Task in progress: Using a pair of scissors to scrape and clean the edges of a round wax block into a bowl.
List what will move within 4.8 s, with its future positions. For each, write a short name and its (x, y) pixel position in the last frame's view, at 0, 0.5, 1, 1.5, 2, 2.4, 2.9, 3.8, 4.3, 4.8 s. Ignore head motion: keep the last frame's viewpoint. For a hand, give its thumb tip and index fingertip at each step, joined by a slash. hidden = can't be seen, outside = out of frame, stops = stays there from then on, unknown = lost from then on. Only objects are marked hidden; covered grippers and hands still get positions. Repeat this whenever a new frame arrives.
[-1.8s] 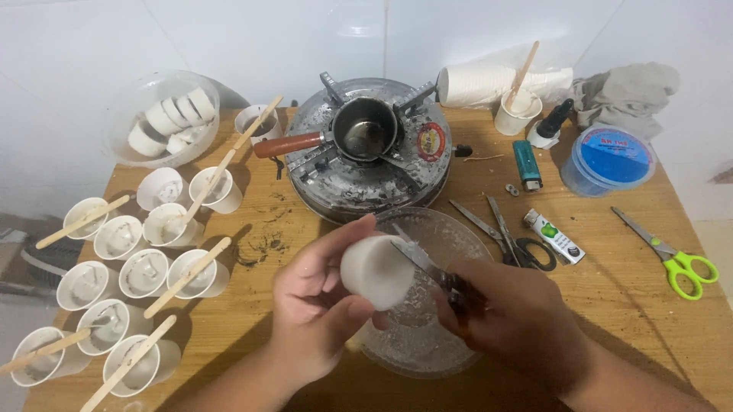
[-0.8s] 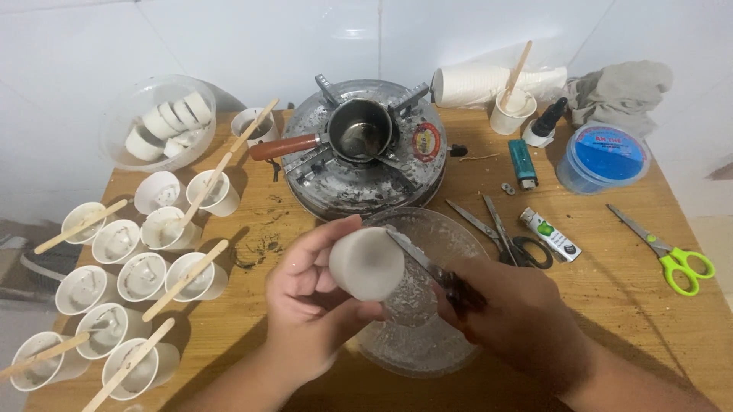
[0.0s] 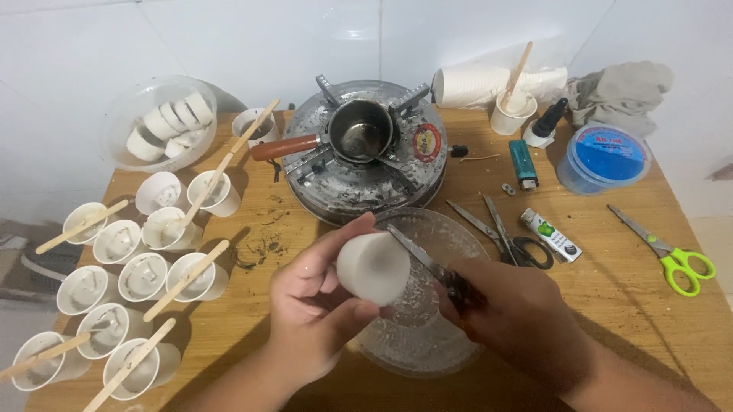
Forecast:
left hand: (379, 305)/(364, 223) (375, 302)/(359, 234) (376, 308)/(365, 235) (391, 309)/(365, 221) (384, 306)/(361, 224) (382, 301)/(353, 239) (384, 307)/(361, 225) (393, 316)/(360, 236) (385, 306)/(345, 212) (391, 306)/(359, 238)
right hand: (442, 292)/(459, 296) (439, 291)/(455, 292) (439, 289)/(459, 295) (440, 291)/(455, 289) (444, 291)/(462, 298) (441, 290)/(446, 283) (440, 291)/(448, 285) (438, 292)/(456, 293) stops

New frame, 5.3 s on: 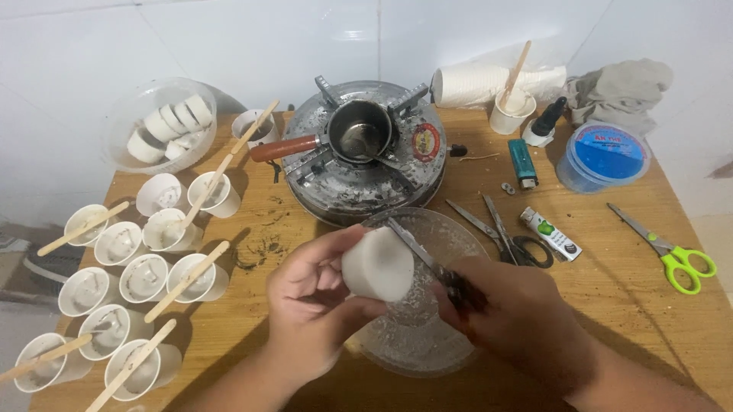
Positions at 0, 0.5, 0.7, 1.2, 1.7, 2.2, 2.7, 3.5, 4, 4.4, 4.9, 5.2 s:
left hand: (387, 310)/(356, 237) (389, 302)/(359, 245) (390, 301)/(364, 236) (385, 300)/(362, 231) (380, 294)/(365, 223) (371, 295)/(372, 221) (363, 286)/(361, 246) (390, 306)/(367, 238) (383, 300)/(369, 225) (379, 302)/(374, 225) (369, 293)/(364, 219) (377, 304)/(369, 239)
right hand: (438, 292)/(461, 298) (437, 292)/(465, 302) (434, 305)/(446, 293) (435, 299)/(449, 292) (434, 301)/(436, 276) (434, 295)/(456, 297) (438, 289)/(453, 293) (435, 295)/(439, 280) (433, 300)/(444, 285) (434, 301)/(434, 270) (433, 297)/(445, 287) (432, 303)/(461, 303)

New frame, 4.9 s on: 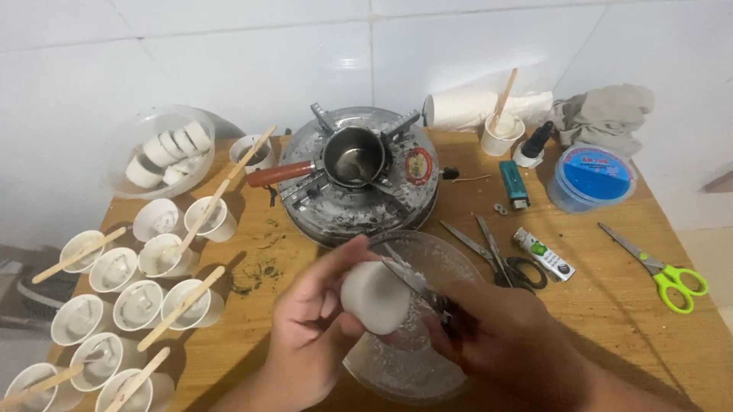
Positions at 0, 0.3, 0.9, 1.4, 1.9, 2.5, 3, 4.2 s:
round white wax block: (376, 298) (376, 296) (373, 296) (367, 298) (374, 311) (378, 308) (379, 313) (372, 297)
left hand: (362, 321)/(357, 245) (369, 333)/(362, 267) (382, 337)/(363, 258) (356, 325)/(338, 250) (384, 358)/(355, 280) (368, 341)/(357, 286) (365, 343)/(374, 273) (379, 333)/(357, 262)
right hand: (427, 321)/(439, 311) (427, 327)/(455, 327) (422, 322)/(445, 321) (426, 318)/(451, 324) (431, 323)/(452, 323) (427, 332)/(450, 320) (420, 327)/(441, 330) (431, 309)/(443, 311)

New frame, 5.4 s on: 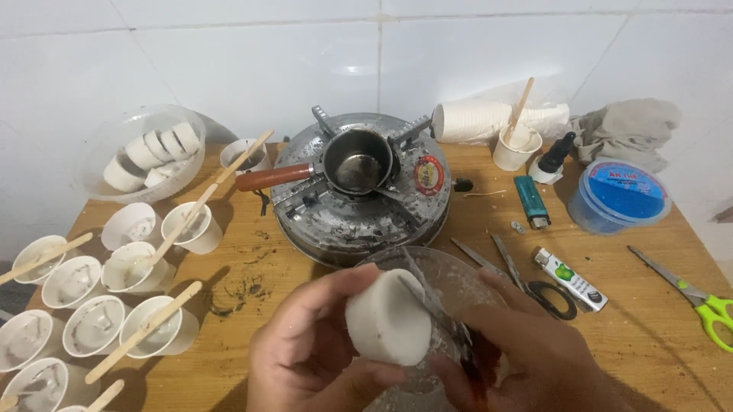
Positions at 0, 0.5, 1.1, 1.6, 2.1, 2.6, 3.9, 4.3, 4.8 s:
round white wax block: (388, 318) (388, 323) (388, 326) (391, 333) (389, 320) (391, 320) (392, 329) (396, 329) (388, 327)
left hand: (408, 372)/(369, 276) (407, 376)/(379, 276) (383, 380)/(356, 288) (423, 401)/(371, 306) (409, 379)/(366, 283) (415, 376)/(369, 289) (395, 386)/(373, 281) (422, 409)/(376, 297) (412, 388)/(368, 286)
right hand: (439, 348)/(436, 309) (440, 350)/(446, 335) (440, 360)/(441, 320) (443, 355)/(447, 350) (437, 371)/(441, 346) (440, 354)/(452, 347) (449, 357)/(453, 346) (446, 349)/(462, 349) (449, 354)/(485, 369)

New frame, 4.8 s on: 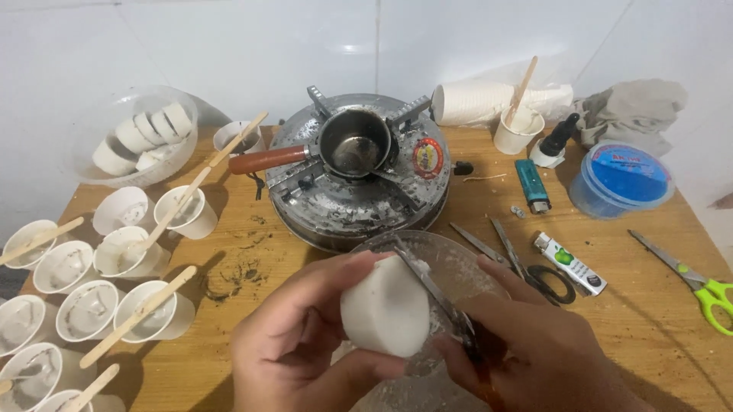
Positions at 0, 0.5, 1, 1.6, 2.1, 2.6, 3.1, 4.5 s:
left hand: (410, 368)/(364, 265) (392, 365)/(370, 256) (397, 356)/(372, 278) (412, 372)/(372, 269) (398, 358)/(375, 262) (386, 360)/(363, 258) (368, 356)/(339, 257) (385, 355)/(370, 258)
right hand: (448, 335)/(484, 350) (446, 332)/(468, 337) (440, 339)/(435, 296) (440, 346)/(440, 316) (436, 357)/(438, 285) (450, 335)/(452, 312) (441, 340)/(446, 316) (444, 336)/(439, 317)

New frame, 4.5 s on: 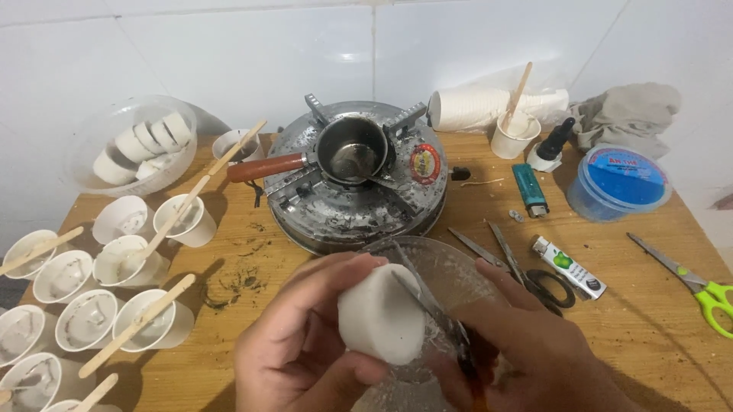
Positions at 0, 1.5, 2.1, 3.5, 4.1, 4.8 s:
round white wax block: (381, 314) (385, 329) (389, 326) (386, 316) (387, 317) (381, 315)
left hand: (378, 365)/(365, 267) (361, 370)/(361, 291) (375, 380)/(377, 273) (396, 373)/(365, 270) (391, 382)/(368, 279) (387, 359)/(369, 263)
right hand: (441, 344)/(436, 324) (450, 340)/(445, 321) (444, 350)/(438, 313) (456, 340)/(443, 322) (444, 353)/(435, 307) (449, 330)/(455, 333)

